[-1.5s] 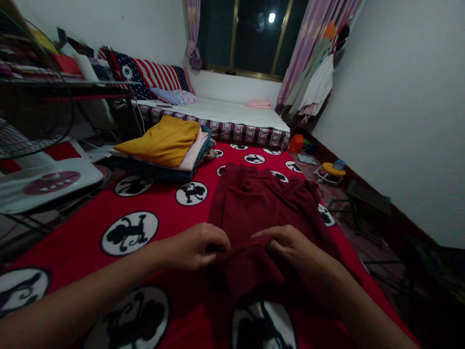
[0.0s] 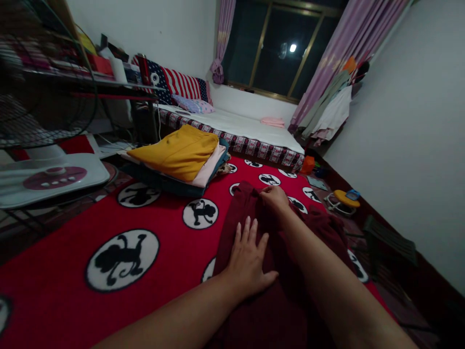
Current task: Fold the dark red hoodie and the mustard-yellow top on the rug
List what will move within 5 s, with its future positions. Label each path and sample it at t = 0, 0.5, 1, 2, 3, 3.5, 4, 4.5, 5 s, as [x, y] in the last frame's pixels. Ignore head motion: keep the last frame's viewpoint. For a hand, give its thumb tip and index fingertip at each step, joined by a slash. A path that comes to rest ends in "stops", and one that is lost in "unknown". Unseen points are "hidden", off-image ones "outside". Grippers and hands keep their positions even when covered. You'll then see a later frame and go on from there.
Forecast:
dark red hoodie: [276, 267] [278, 264] [275, 260] [269, 254] [278, 281] [288, 279] [294, 286] [296, 290] [282, 273]
left hand: [279, 277]/[269, 234] [279, 279]/[272, 245] [281, 280]/[274, 244] [281, 279]/[274, 244] [257, 235]/[261, 225] [247, 231]/[257, 229] [215, 348]/outside outside [262, 205]/[267, 202]
right hand: [259, 192]/[260, 194] [263, 198]/[265, 197] [249, 188]/[251, 188] [242, 171]/[244, 169] [273, 208]/[268, 204] outside/[268, 336] outside outside [295, 245]/[291, 232]

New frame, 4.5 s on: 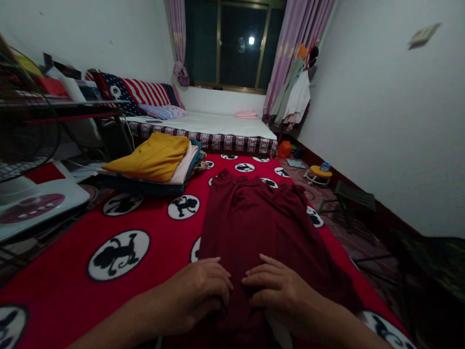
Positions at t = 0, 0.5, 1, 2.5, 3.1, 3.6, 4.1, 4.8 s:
left hand: [215, 301]/[230, 315] [235, 188]/[239, 185] [239, 181]/[237, 182] [196, 296]/[220, 281] [228, 226]/[225, 211] [230, 227]/[228, 214] [236, 252]/[242, 241] [220, 187]/[224, 185]
right hand: [265, 306]/[249, 311] [263, 212]/[260, 204] [266, 208]/[263, 206] [251, 309]/[238, 312] [262, 217]/[263, 213] [258, 223]/[258, 212] [247, 256]/[243, 230] [227, 236]/[224, 218]

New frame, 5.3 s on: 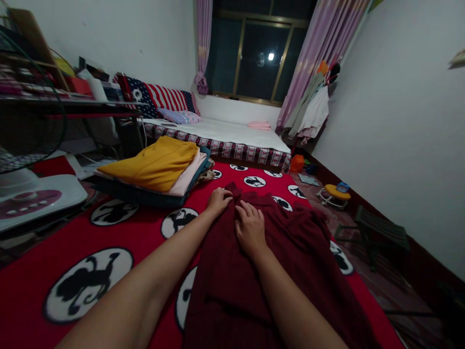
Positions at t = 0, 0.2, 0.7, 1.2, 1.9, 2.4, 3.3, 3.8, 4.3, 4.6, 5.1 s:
dark red hoodie: [265, 267] [265, 264] [266, 267] [268, 273] [266, 280] [265, 285] [272, 284] [274, 286] [279, 286] [264, 293] [263, 283]
left hand: [232, 197]/[232, 195] [229, 196]/[230, 197] [241, 209]/[249, 206] [234, 251]/[240, 230] [198, 347]/[205, 345] outside [245, 301]/[258, 274] [244, 296]/[257, 274] [242, 293]/[254, 274] [241, 295]/[255, 291] [241, 285]/[254, 280]
right hand: [237, 218]/[236, 209] [236, 221]/[238, 206] [235, 221]/[240, 209] [240, 248]/[239, 225] [261, 343]/[250, 339] outside [328, 252]/[325, 240] unknown

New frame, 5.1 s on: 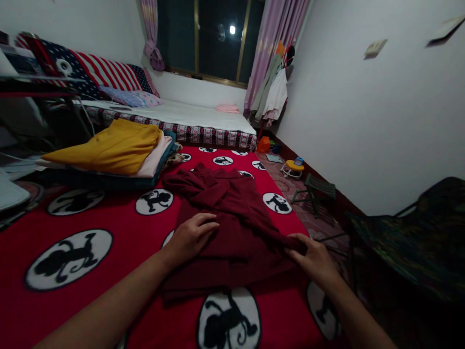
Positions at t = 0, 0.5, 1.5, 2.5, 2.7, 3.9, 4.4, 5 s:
dark red hoodie: [229, 228] [227, 227] [217, 227] [224, 221] [225, 221] [220, 225] [220, 219] [216, 220]
left hand: [212, 231]/[221, 227] [213, 209]/[209, 202] [212, 179]/[215, 177] [213, 183]/[214, 178] [209, 181]/[212, 179] [219, 206]/[230, 203] [228, 252]/[239, 257] [228, 277]/[236, 272]
right hand: [287, 248]/[285, 239] [276, 260]/[274, 254] [237, 253]/[231, 252] [250, 181]/[247, 179] [247, 177]/[248, 179] [258, 223]/[249, 218] [260, 289]/[254, 257] [256, 266]/[257, 269]

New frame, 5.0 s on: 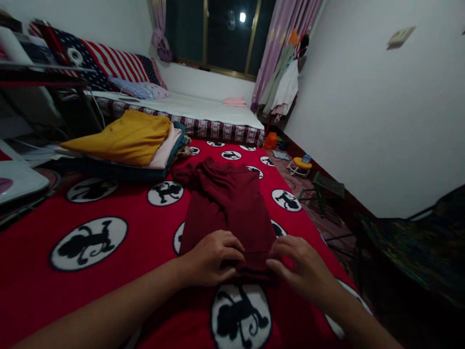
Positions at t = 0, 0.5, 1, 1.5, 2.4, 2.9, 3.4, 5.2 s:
left hand: [239, 269]/[247, 265] [196, 201]/[200, 202] [186, 179]/[190, 180] [139, 159]/[137, 162] [118, 133]/[124, 137] unknown
right hand: [268, 260]/[269, 263] [220, 200]/[226, 188] [222, 200]/[227, 189] [227, 197]/[228, 190] [229, 192]/[229, 184] [193, 213]/[194, 195] [265, 174]/[233, 173] unknown

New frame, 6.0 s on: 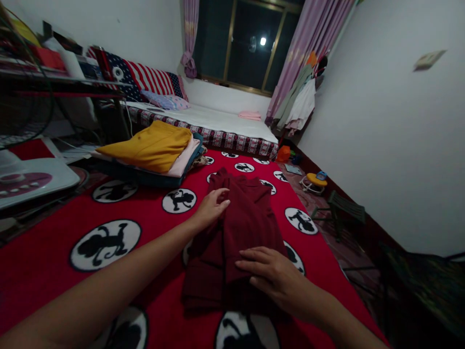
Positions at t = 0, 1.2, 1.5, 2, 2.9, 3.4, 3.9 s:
dark red hoodie: [238, 233] [238, 230] [238, 231] [241, 232] [243, 197] [243, 199] [240, 200]
left hand: [230, 201]/[232, 193] [219, 262]/[234, 240] [190, 284]/[216, 272] [185, 256]/[213, 252] [220, 183]/[217, 179] [231, 187]/[235, 176] [241, 195]/[240, 186]
right hand: [249, 284]/[234, 270] [250, 253]/[241, 234] [269, 292]/[252, 271] [288, 264]/[272, 252] [269, 198]/[268, 196] [259, 193]/[261, 182] [242, 195]/[242, 185]

